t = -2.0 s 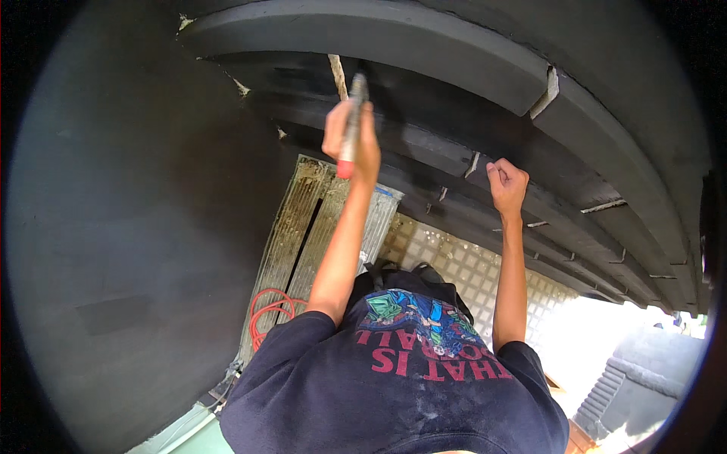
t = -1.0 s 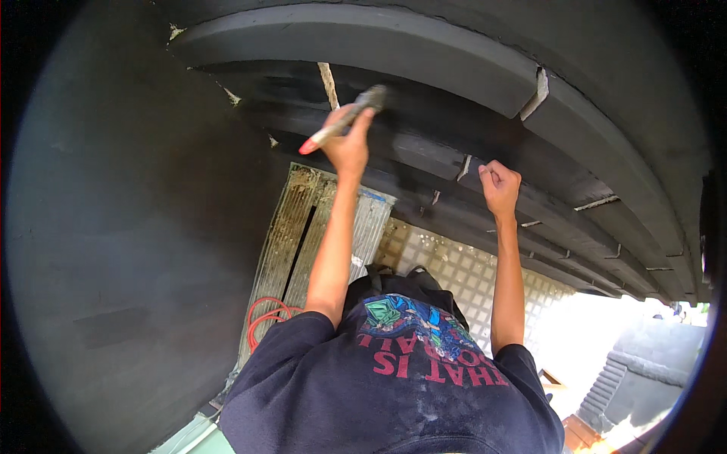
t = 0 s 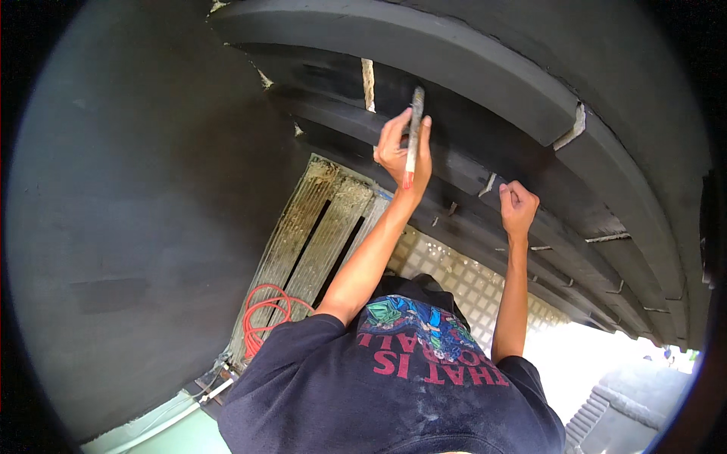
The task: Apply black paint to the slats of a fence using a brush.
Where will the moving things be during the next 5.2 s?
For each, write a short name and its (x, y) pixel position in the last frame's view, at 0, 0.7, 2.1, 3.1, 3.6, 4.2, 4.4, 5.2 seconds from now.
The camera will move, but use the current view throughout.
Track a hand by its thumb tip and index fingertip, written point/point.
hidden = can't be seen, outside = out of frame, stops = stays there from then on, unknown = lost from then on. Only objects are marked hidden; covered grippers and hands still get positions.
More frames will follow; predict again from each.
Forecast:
paintbrush with red-tipped handle: (415, 131) (398, 119) (433, 145) (365, 114) (387, 123) (366, 123) (347, 110) (350, 108)
left hand: (426, 122)/(409, 112) (420, 119)/(413, 110) (441, 135)/(432, 127) (383, 106)/(375, 103) (394, 112)/(380, 105) (388, 115)/(378, 110) (369, 103)/(355, 100) (369, 95)/(357, 95)

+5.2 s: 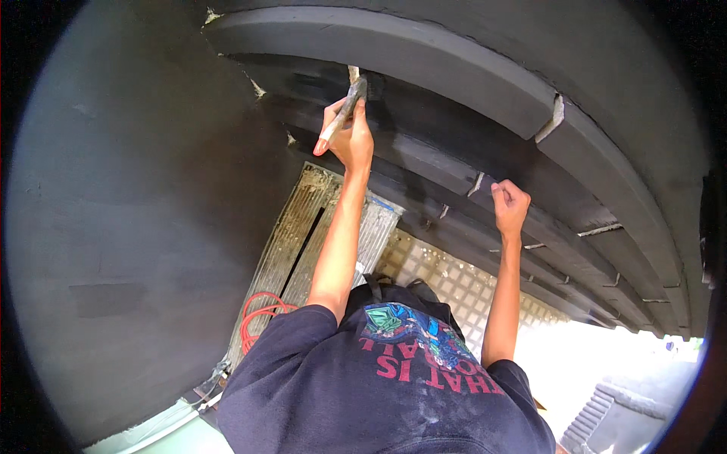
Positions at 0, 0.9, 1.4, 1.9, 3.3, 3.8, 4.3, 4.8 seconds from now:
paintbrush with red-tipped handle: (343, 113) (399, 127) (384, 122) (368, 125) (441, 143) (394, 114) (336, 106) (433, 144)
left hand: (361, 101)/(349, 101) (405, 118)/(391, 115) (394, 117)/(382, 114) (379, 124)/(367, 123) (448, 130)/(437, 123) (421, 106)/(408, 102) (357, 89)/(345, 92) (453, 135)/(441, 130)

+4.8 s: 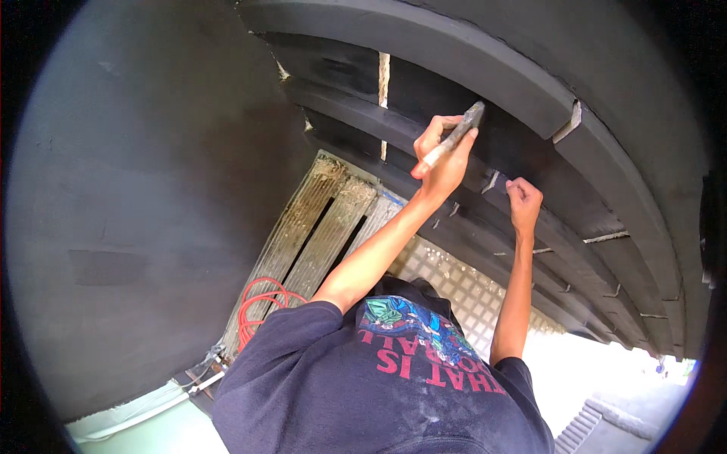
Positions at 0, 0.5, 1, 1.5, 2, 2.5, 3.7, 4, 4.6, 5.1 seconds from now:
paintbrush with red-tipped handle: (452, 137) (358, 109) (443, 157) (377, 111) (372, 100) (456, 137) (437, 121) (340, 97) (451, 158) (450, 153)
left hand: (472, 130)/(461, 125) (376, 98)/(365, 94) (453, 151)/(441, 145) (389, 103)/(380, 99) (393, 88)/(380, 88) (471, 125)/(461, 117) (461, 114)/(449, 108) (366, 85)/(354, 89) (460, 147)/(452, 138) (461, 143)/(449, 140)

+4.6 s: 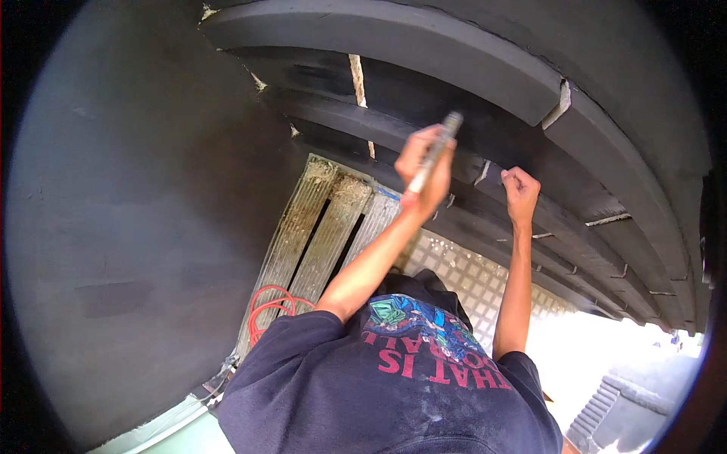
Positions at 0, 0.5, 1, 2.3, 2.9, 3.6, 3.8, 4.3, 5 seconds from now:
paintbrush with red-tipped handle: (435, 153) (435, 147) (476, 181) (547, 221) (441, 144) (585, 225) (604, 242) (527, 196) (560, 215)
left hand: (444, 140)/(434, 132) (445, 135)/(432, 133) (485, 176)/(479, 172) (370, 149)/(364, 140) (372, 153)/(380, 142) stops
right hand: (503, 171)/(507, 183) (503, 169)/(507, 182) (482, 196)/(493, 175) (541, 205)/(554, 205) (440, 138)/(460, 128) (579, 196)/(589, 198) (604, 222)/(612, 226) (526, 186)/(543, 178) (559, 205)/(573, 200)

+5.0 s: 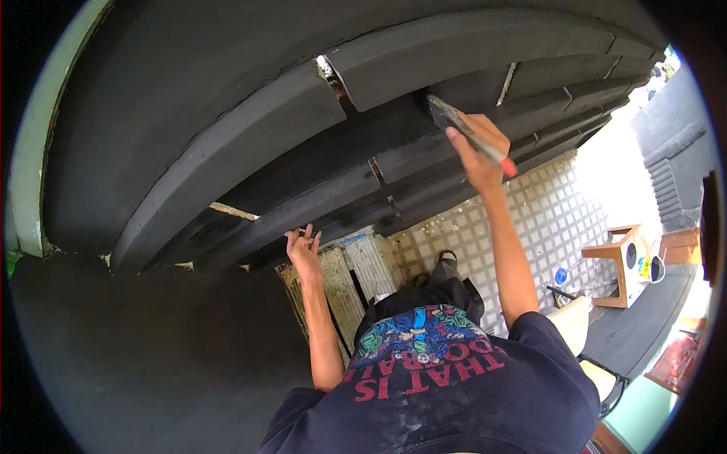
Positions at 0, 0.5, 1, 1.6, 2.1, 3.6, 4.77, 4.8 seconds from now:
paintbrush with red-tipped handle: (468, 133) (460, 135) (527, 113) (464, 135) (537, 121) (457, 155) (503, 137) (505, 135)
left hand: (306, 236)/(298, 220) (307, 237)/(299, 220) (308, 234)/(302, 224) (306, 231)/(304, 232) (305, 230)/(303, 231) (309, 237)/(299, 220) (322, 239)/(293, 222) (323, 239)/(293, 222)
right hand: (459, 126)/(464, 110) (458, 130)/(462, 112) (510, 107)/(514, 93) (460, 130)/(464, 114) (519, 116)/(525, 111) (446, 148)/(453, 139) (482, 130)/(492, 126) (486, 129)/(497, 126)

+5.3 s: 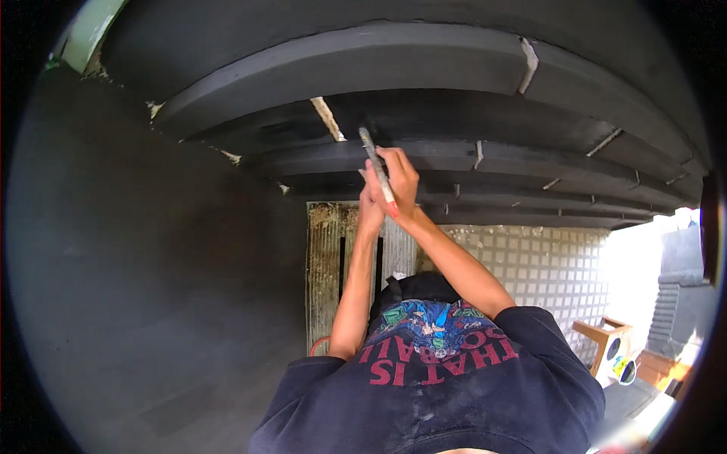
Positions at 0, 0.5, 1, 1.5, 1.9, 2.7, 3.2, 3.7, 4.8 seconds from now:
paintbrush with red-tipped handle: (377, 168) (489, 163) (483, 151) (436, 145) (590, 165) (488, 141) (614, 175) (540, 333) (527, 358)
left hand: (382, 184)/(370, 166) (383, 200)/(358, 168) (385, 198)/(359, 169) (383, 194)/(357, 169) (380, 194)/(357, 167) (381, 205)/(359, 190) (430, 269)/(422, 257) (437, 281)/(430, 278) (563, 242)/(557, 239)
right hand: (367, 167)/(372, 154) (480, 153)/(489, 147) (477, 141)/(488, 136) (424, 140)/(432, 131) (581, 152)/(588, 156) (475, 135)/(482, 127) (613, 169)/(617, 169) (540, 325)/(541, 328) (530, 355)/(523, 362)

